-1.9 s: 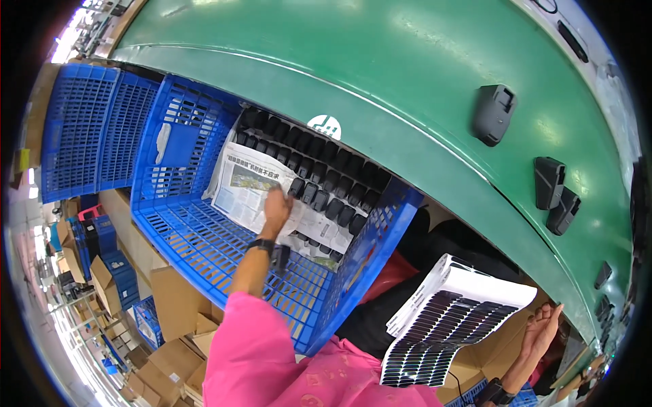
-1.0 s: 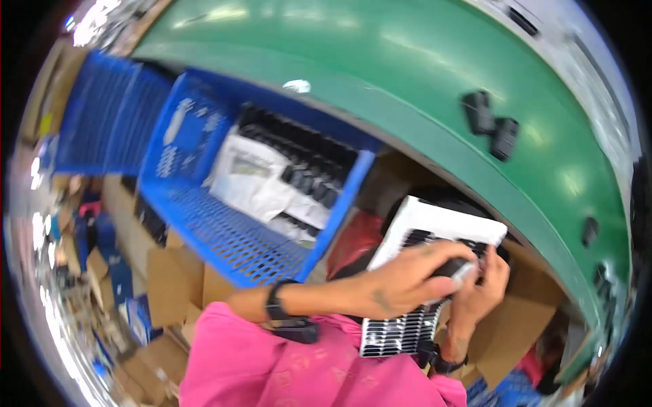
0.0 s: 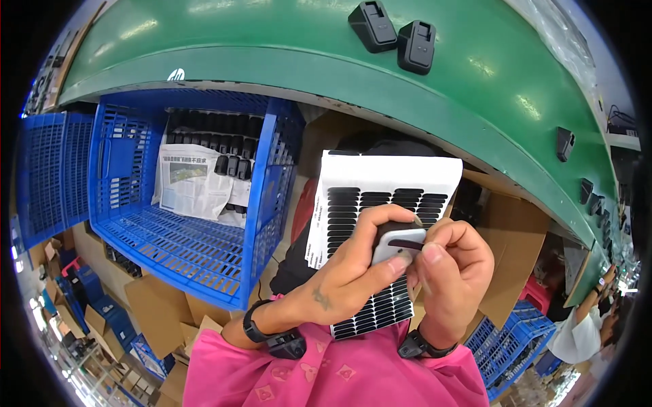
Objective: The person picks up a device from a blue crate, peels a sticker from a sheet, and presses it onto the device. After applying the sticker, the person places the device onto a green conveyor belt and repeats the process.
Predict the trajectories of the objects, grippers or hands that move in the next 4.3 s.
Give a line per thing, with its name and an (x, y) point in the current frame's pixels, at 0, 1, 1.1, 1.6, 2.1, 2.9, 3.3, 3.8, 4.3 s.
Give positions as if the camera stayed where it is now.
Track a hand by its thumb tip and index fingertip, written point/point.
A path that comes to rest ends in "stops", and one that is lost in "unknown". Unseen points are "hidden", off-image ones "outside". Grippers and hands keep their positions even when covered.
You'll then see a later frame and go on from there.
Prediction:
black device with silver base: (397, 244) (398, 252) (396, 250) (382, 244) (305, 219) (314, 211) (301, 207) (358, 241) (384, 249)
black strip sticker: (405, 244) (404, 243) (404, 242) (384, 235) (345, 234) (292, 232) (288, 232) hidden hidden
left hand: (400, 259)/(404, 212) (403, 262)/(406, 217) (403, 261)/(405, 215) (393, 265)/(388, 203) (297, 221)/(322, 199) (303, 202)/(330, 189) (277, 196)/(306, 178) (357, 262)/(350, 202) (379, 270)/(380, 217)
right hand: (432, 244)/(435, 247) (426, 241)/(432, 243) (425, 239)/(432, 241) (394, 265)/(400, 258) (370, 216)/(376, 191) (355, 210)/(368, 194) (352, 203)/(359, 199) (410, 260)/(416, 252) (411, 258)/(413, 253)

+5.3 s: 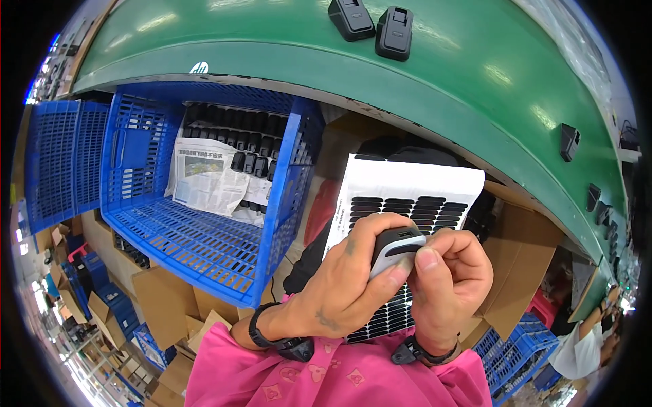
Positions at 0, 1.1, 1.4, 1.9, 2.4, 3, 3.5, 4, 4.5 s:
black device with silver base: (395, 251) (229, 150) (216, 164) (232, 162) stops
black device with silver base: (351, 17) (351, 17) (351, 17) (351, 17) (351, 17) (396, 31) (428, 45) (372, 180) (379, 195)
white sheet of black stickers: (399, 234) (399, 234) (399, 234) (399, 234) (399, 234) (386, 235) (390, 236) (384, 235) (398, 242)
left hand: (399, 270)/(401, 218) (229, 155)/(234, 140) (227, 166)/(219, 164) (235, 171)/(229, 166) (196, 130)/(197, 135) (434, 52)/(380, 7) (443, 64)/(422, 23) (385, 199)/(394, 139) (389, 206)/(395, 159)
right hand: (426, 254)/(433, 248) (524, 205)/(500, 210) (557, 206)/(538, 192) (560, 214)/(546, 200) (558, 212)/(543, 198) (449, 227)/(459, 213) (414, 199)/(435, 180) (411, 197)/(423, 193) (453, 214)/(458, 215)

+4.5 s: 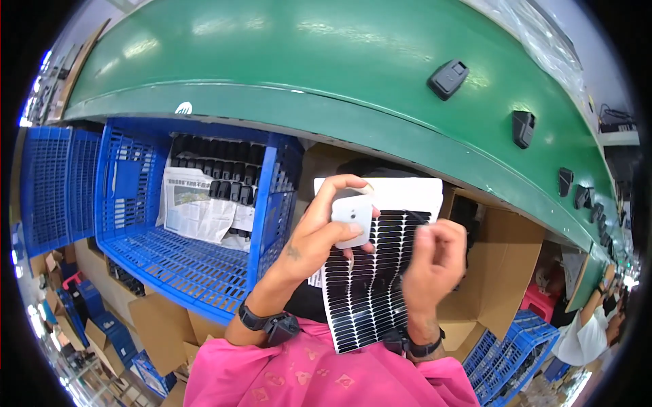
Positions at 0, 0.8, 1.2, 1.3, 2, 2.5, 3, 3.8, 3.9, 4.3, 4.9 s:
black device with silver base: (351, 219) (393, 258) (392, 257) (391, 257) (374, 250) (354, 294) (346, 258) (381, 269) (382, 270) (385, 273) (388, 274)
black strip sticker: hidden (400, 258) (398, 257) (397, 256) (375, 235) (355, 260) (337, 282) hidden hidden hidden hidden
left hand: (360, 229)/(364, 184) (394, 281)/(406, 234) (396, 278)/(406, 232) (396, 276)/(403, 233) (386, 256)/(383, 214) (357, 308)/(368, 255) (291, 241)/(352, 221) (383, 292)/(387, 240) (384, 294)/(390, 243) (388, 295)/(393, 244) (392, 293)/(396, 246)
right hand: (424, 230)/(429, 229) (420, 263)/(425, 260) (418, 260)/(424, 257) (418, 257)/(424, 257) (424, 244)/(425, 248) (373, 290)/(376, 274) (386, 233)/(390, 220) (411, 273)/(420, 262) (413, 275)/(422, 264) (414, 276)/(425, 267) (419, 278)/(428, 269)

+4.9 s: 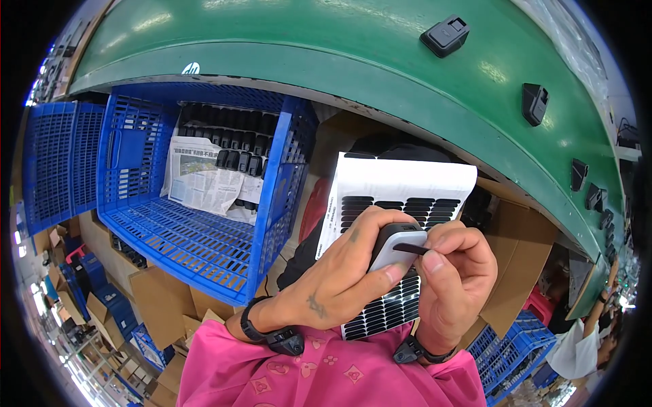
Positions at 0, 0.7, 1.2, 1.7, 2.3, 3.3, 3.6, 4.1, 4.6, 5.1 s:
black device with silver base: (396, 249) (397, 250) (394, 254) (390, 258) (380, 261) (221, 159) (214, 163) (214, 161) (214, 158) (215, 154)
black device with silver base: (445, 36) (445, 36) (445, 36) (445, 36) (445, 36) (445, 36) (445, 36) (445, 36) (411, 88) (395, 214)
white sheet of black stickers: (391, 240) (391, 240) (391, 240) (391, 240) (391, 240) (391, 240) (391, 240) (391, 240) (375, 238) (378, 243)
black strip sticker: (411, 248) (410, 247) (406, 250) (404, 249) (382, 241) hidden hidden hidden hidden hidden
right hand: (430, 256)/(441, 247) (429, 259)/(439, 250) (422, 259)/(438, 251) (445, 247)/(447, 233) (417, 242)/(408, 235) (545, 192)/(523, 195) (544, 188)/(521, 193) (511, 190)/(497, 203) (427, 211)/(450, 192) (437, 201)/(446, 201)

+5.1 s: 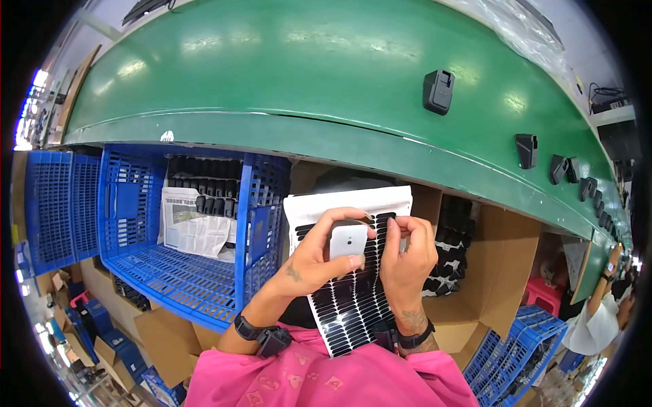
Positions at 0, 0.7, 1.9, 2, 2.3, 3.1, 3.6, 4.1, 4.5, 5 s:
black device with silver base: (347, 244) (367, 270) (351, 258) (351, 258) (344, 275) (287, 259) (285, 254) (270, 252) (301, 281) (347, 294)
black strip sticker: hidden (373, 268) (349, 249) (350, 248) (326, 271) hidden hidden (275, 273) hidden hidden
left hand: (363, 261)/(363, 216) (374, 288)/(375, 236) (362, 276)/(357, 229) (360, 273)/(355, 227) (323, 286)/(325, 238) (292, 260)/(304, 237) (288, 254)/(302, 231) (278, 256)/(288, 232) (306, 291)/(305, 249) (353, 307)/(350, 264)
right hand: (395, 224)/(402, 223) (394, 271)/(399, 269) (374, 249)/(379, 251) (376, 246)/(378, 250) (360, 275)/(360, 266) (332, 245)/(334, 227) (322, 248)/(328, 243) (324, 246)/(329, 246) (364, 292)/(374, 288) (368, 298)/(376, 293)

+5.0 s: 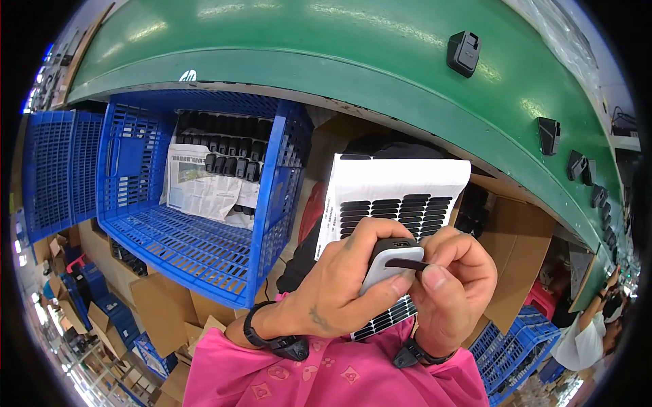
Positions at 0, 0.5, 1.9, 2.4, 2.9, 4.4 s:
black device with silver base: (392, 267) (395, 266) (229, 164) (206, 164) (209, 164) (162, 185)
black device with silver base: (464, 54) (464, 54) (464, 54) (464, 54) (464, 54) (426, 196)
left hand: (405, 282)/(405, 232) (408, 281)/(406, 232) (228, 158)/(232, 161) (209, 171)/(204, 167) (205, 174)/(202, 167) (426, 229)/(432, 175)
right hand: (430, 271)/(435, 266) (429, 269)/(433, 264) (532, 178)/(504, 171) (541, 179)/(526, 177) (542, 183)/(526, 181) (446, 207)/(460, 187)

